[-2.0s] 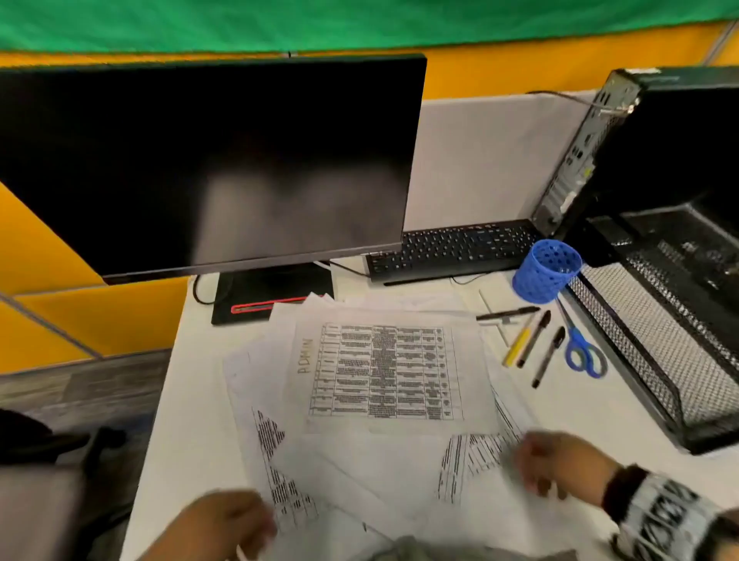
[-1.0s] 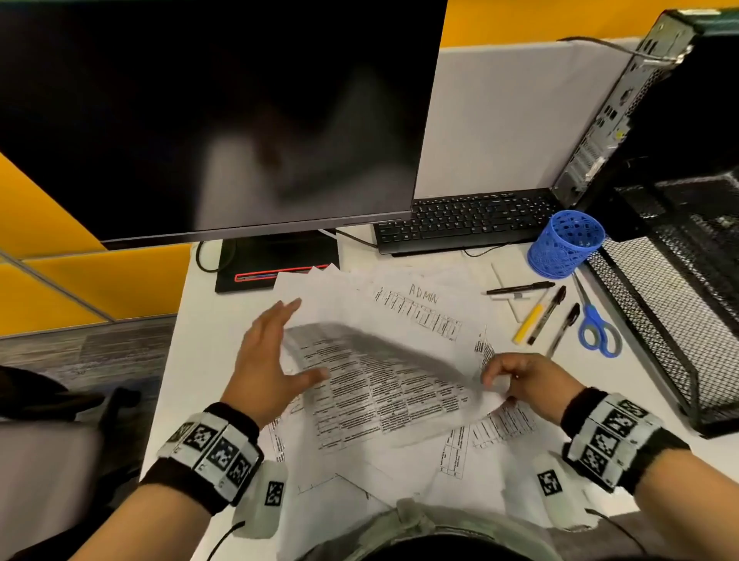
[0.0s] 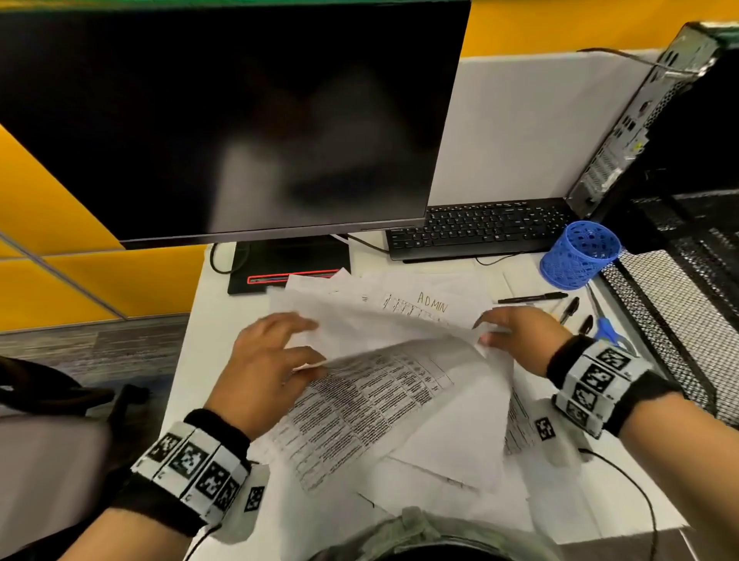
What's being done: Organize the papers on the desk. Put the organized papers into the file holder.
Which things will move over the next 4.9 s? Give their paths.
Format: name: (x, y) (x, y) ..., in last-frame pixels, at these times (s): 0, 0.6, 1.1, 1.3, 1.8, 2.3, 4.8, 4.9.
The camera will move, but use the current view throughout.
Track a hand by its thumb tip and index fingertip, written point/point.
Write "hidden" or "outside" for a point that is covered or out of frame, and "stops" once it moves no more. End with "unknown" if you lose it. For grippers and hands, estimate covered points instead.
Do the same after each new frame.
stack of printed papers marked ADMIN in light ink: (375, 399) (378, 447) (377, 447) (379, 394) (394, 340) (407, 257) hidden hidden
left hand: (325, 372)/(324, 373) (342, 428)/(361, 391) (337, 425)/(335, 432) (323, 363)/(316, 353) (336, 321)/(310, 294) (327, 287)/(309, 254) unknown
right hand: (481, 336)/(474, 324) (472, 357)/(488, 381) (481, 349)/(499, 362) (498, 352)/(495, 343) (501, 304)/(473, 305) (478, 275)/(487, 246) unknown

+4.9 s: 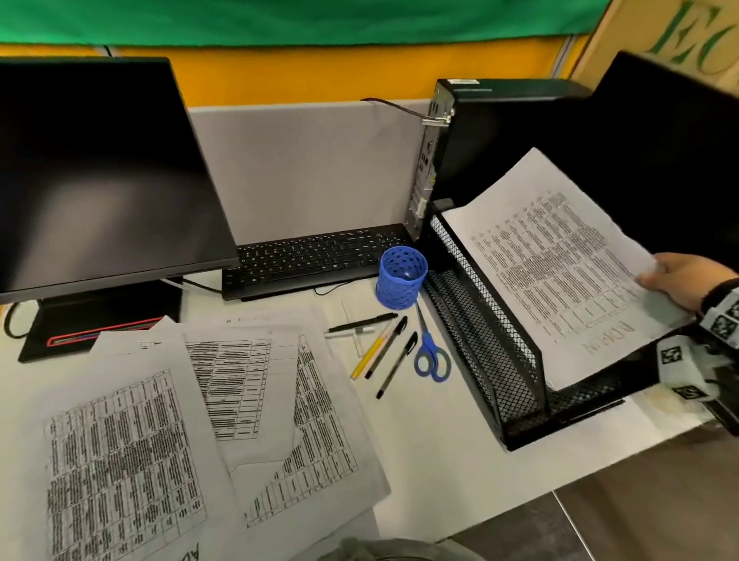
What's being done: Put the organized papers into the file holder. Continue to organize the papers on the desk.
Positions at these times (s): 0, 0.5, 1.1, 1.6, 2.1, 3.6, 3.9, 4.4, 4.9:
stack of printed papers marked ADMIN in black ink: (121, 465) (121, 465) (121, 465) (118, 472) (68, 503) (97, 443) (149, 456) (150, 490) (137, 478)

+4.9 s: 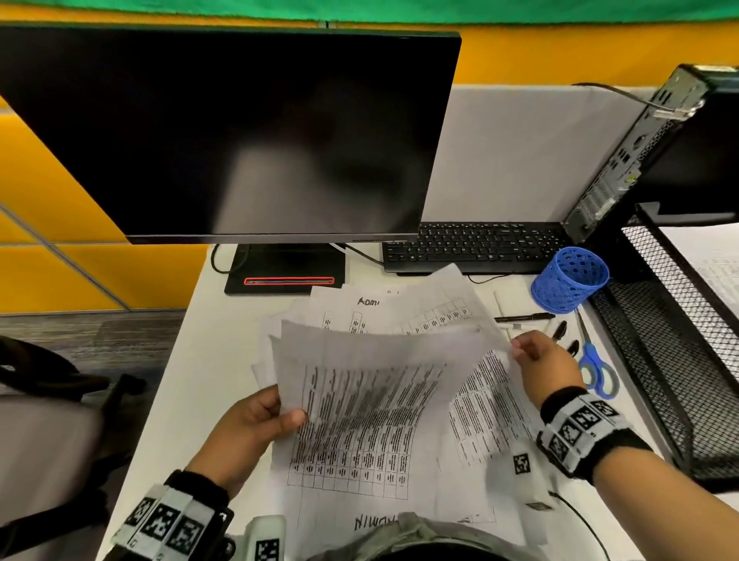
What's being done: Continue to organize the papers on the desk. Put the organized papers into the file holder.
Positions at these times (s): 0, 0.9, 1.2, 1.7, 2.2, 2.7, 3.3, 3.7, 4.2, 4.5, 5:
stack of printed papers marked ADMIN in black ink: (369, 416) (419, 256) (410, 295) (402, 294) (439, 284) hidden hidden hidden (678, 253) stops
stack of printed papers marked ADMIN in black ink: (352, 310) (352, 310) (352, 310) (352, 310) (352, 310) (352, 310) (352, 310) (352, 310) (352, 310) (352, 310) (431, 452)
left hand: (306, 428)/(317, 391) (345, 285)/(314, 247) (343, 313)/(340, 283) (347, 321)/(346, 301) (388, 319)/(391, 292) unknown
right hand: (518, 348)/(514, 351) (485, 298)/(494, 278) (470, 328)/(468, 295) (468, 341)/(460, 316) (528, 351)/(514, 332) unknown

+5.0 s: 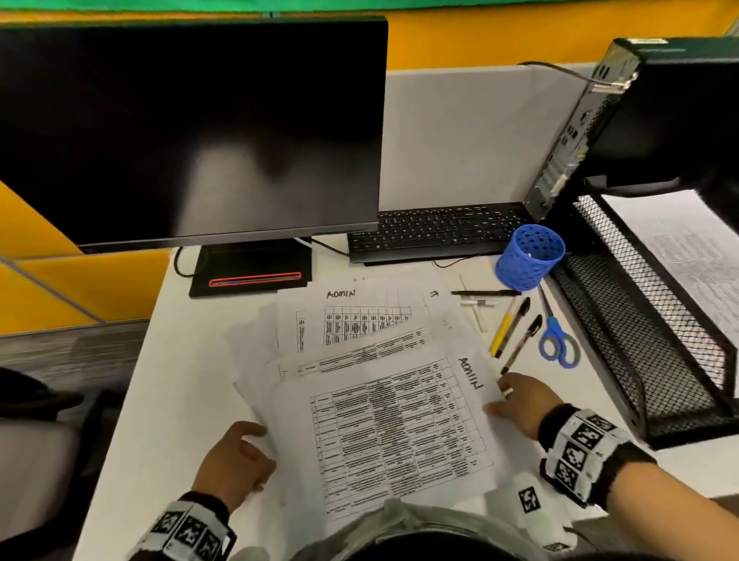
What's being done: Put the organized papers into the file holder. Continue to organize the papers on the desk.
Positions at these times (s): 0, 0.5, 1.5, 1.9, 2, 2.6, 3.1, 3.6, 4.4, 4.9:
stack of printed papers marked ADMIN in black ink: (395, 434) (378, 419) (329, 456) (322, 431) (325, 425) (313, 442) (318, 438) (321, 349) (341, 307) (329, 301)
left hand: (265, 472)/(264, 441) (323, 390)/(300, 317) (270, 451)/(269, 449) (248, 423)/(243, 394) (243, 416)/(245, 383) (248, 427)/(257, 387) (253, 418)/(255, 403) (240, 308)/(237, 289) (298, 323)/(280, 294) (274, 291)/(244, 263)
right hand: (482, 407)/(491, 396) (476, 384)/(484, 386) (400, 365)/(417, 369) (440, 357)/(444, 361) (442, 355)/(447, 355) (426, 361)/(424, 349) (419, 347)/(426, 350) (425, 341)/(423, 336) (401, 303)/(401, 290) (402, 254)/(415, 231)

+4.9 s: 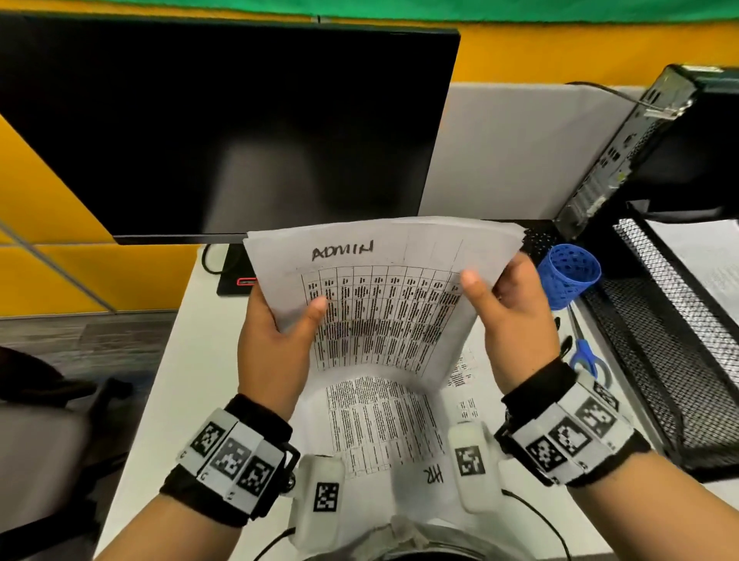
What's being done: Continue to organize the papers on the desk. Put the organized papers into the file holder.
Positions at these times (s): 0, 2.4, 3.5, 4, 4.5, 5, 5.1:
stack of printed papers marked ADMIN in black ink: (381, 312) hidden (700, 257) stops
stack of printed papers marked HR: (381, 422) (381, 422) (381, 422) (392, 390) (377, 391) (372, 428) (374, 436)

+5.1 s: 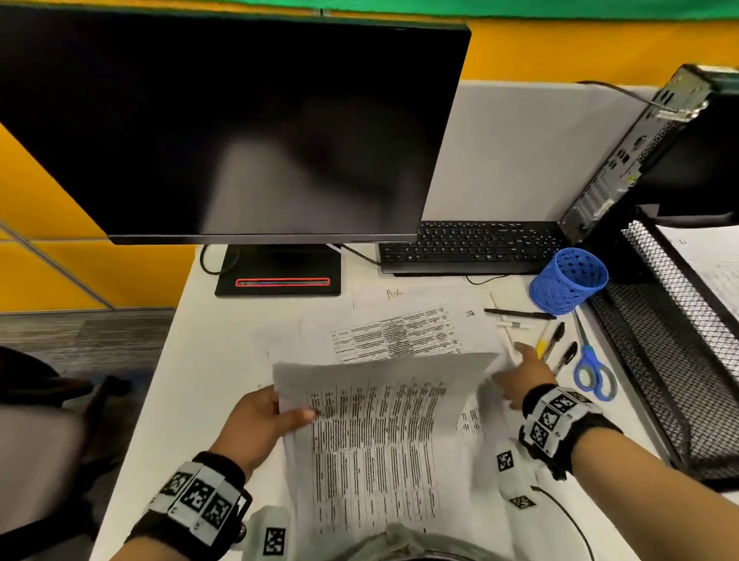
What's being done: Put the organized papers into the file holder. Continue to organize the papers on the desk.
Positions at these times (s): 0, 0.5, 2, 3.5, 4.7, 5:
stack of printed papers marked HR: (375, 445) (372, 442) (406, 312) hidden outside outside
left hand: (311, 416)/(313, 399) (306, 409)/(311, 406) (331, 323)/(336, 299) unknown
right hand: (495, 378)/(514, 346) (507, 355)/(509, 354) (483, 329)/(480, 291) unknown

